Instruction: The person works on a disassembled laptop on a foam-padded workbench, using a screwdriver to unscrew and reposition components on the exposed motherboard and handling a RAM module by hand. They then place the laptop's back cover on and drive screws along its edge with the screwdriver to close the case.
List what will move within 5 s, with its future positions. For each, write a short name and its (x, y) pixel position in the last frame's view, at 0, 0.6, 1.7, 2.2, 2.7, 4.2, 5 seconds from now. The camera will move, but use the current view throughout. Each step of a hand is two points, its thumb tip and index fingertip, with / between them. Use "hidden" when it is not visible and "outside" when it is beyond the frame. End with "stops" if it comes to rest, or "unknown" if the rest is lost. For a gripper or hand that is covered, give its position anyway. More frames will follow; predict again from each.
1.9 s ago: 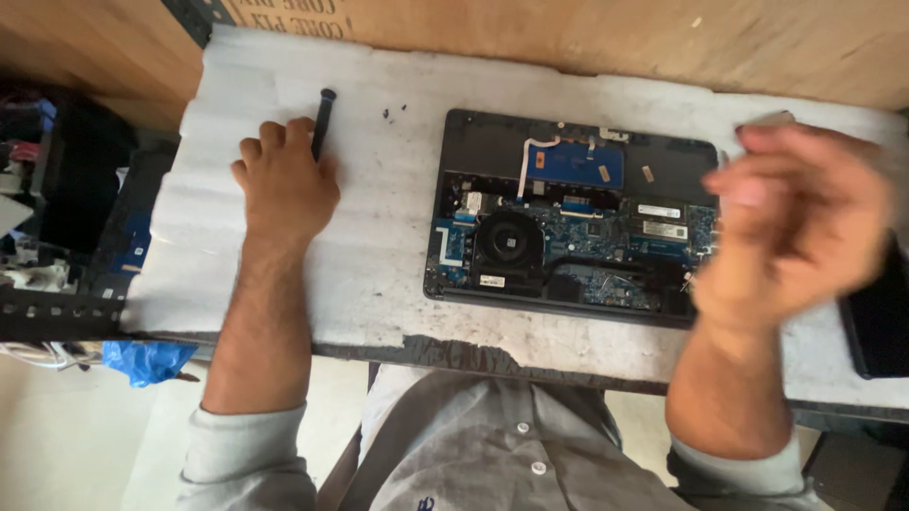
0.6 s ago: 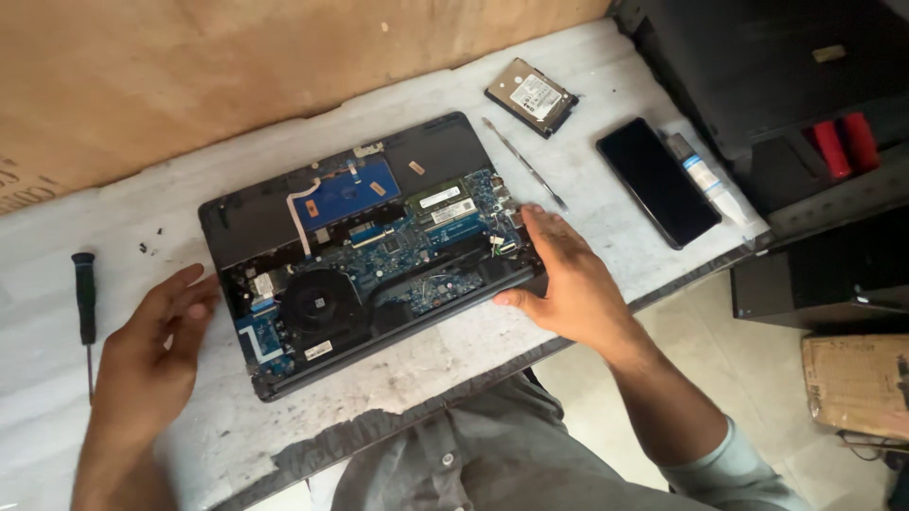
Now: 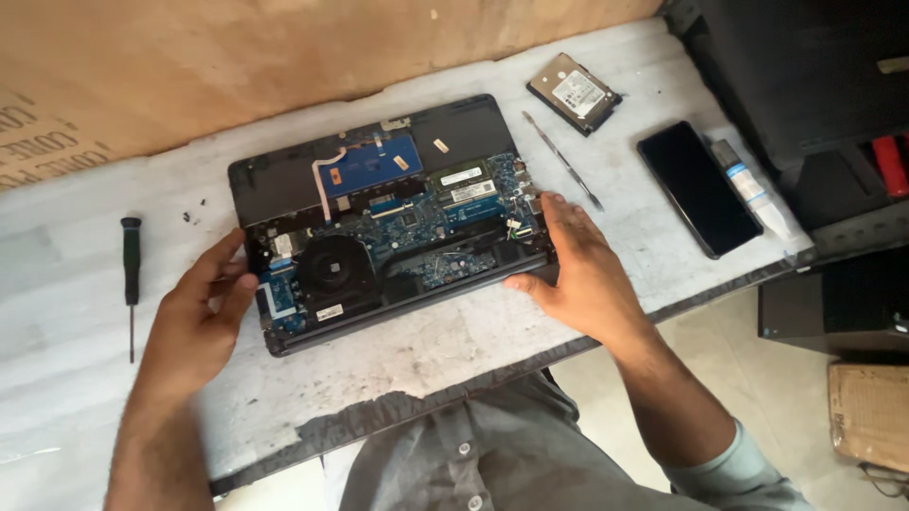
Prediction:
laptop body with motherboard: (393, 220) (394, 219) (417, 297) stops
black laptop back cover: hidden hidden hidden hidden hidden (451, 153) (382, 181)
left hand: (253, 282)/(238, 235) (263, 283)/(248, 241) (270, 279)/(257, 241) (277, 270)/(266, 236) (275, 275)/(262, 237) (327, 268)/(318, 228) (204, 248)/(216, 206)
right hand: (507, 283)/(549, 194) (511, 282)/(550, 192) (806, 163)/(786, 158) unknown

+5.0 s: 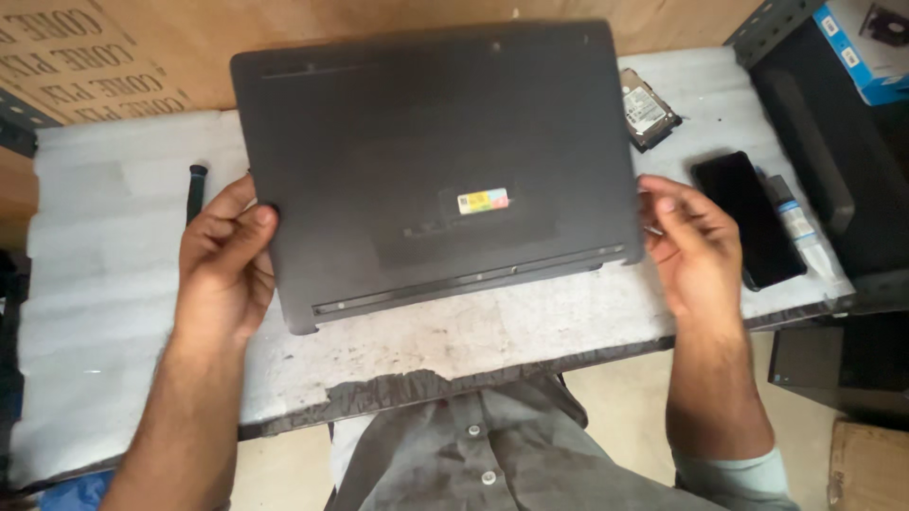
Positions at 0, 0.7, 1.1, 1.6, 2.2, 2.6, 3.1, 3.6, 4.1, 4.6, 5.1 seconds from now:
black laptop back cover: (440, 170) (433, 173) (444, 179) (442, 178) (445, 189) stops
left hand: (269, 208)/(283, 170) (289, 192)/(287, 163) (303, 196)/(290, 170) (320, 202)/(297, 178) (323, 210)/(299, 197) (327, 211)/(304, 208) (417, 179)/(362, 114) (428, 164)/(371, 102) (418, 161)/(360, 94) (397, 146)/(333, 88) (406, 228)/(359, 155)
right hand: (665, 195)/(643, 180) (607, 220)/(604, 191) (610, 232)/(610, 200) (606, 229)/(607, 196) (604, 228)/(603, 202) (590, 224)/(593, 205) (463, 184)/(492, 94) (454, 181)/(482, 91) (469, 170)/(493, 83) (470, 151)/(502, 71) (499, 239)/(499, 152)

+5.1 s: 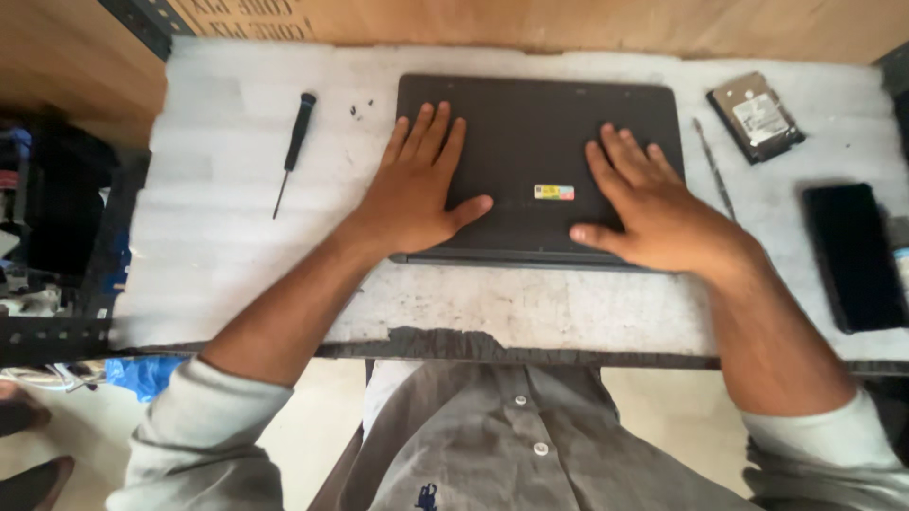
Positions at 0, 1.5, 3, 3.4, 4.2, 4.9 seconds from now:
black precision screwdriver: (294, 146) (294, 146) (429, 154) (759, 263) stops
left hand: (488, 198)/(457, 117) (497, 265)/(479, 173) (413, 185)/(399, 165) (604, 275)/(619, 214) (623, 282)/(669, 193) unknown
right hand: (577, 229)/(597, 140) (571, 304)/(594, 226) (663, 280)/(690, 231) (760, 272)/(852, 251) (752, 254)/(811, 231) (747, 251)/(807, 229)

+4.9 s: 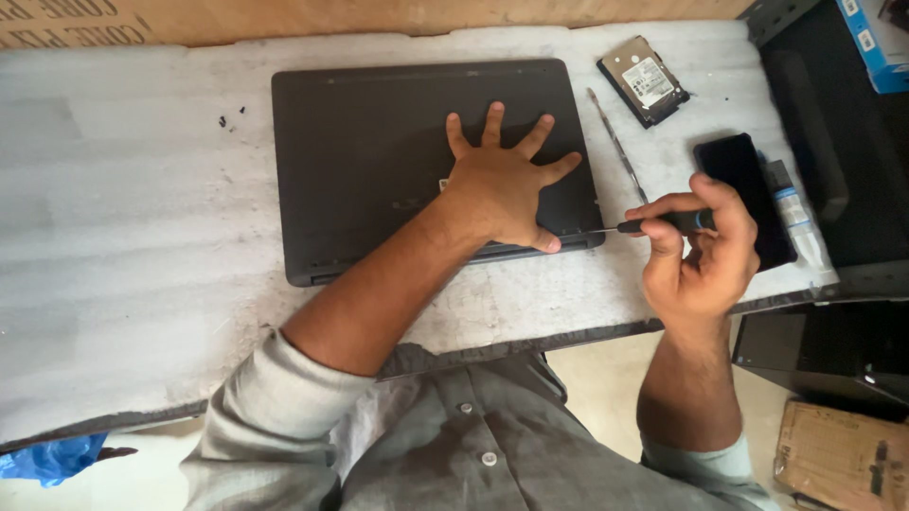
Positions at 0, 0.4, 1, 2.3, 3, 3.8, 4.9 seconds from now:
black precision screwdriver: (662, 224) (650, 213) (640, 206) (635, 202) (644, 201) (648, 203) (535, 214)
right hand: (650, 214)/(698, 185) (637, 200)/(684, 166) (607, 205)/(670, 158) (605, 203)/(668, 156) (604, 201)/(679, 152) (619, 201)/(704, 162) (505, 229)/(546, 174)

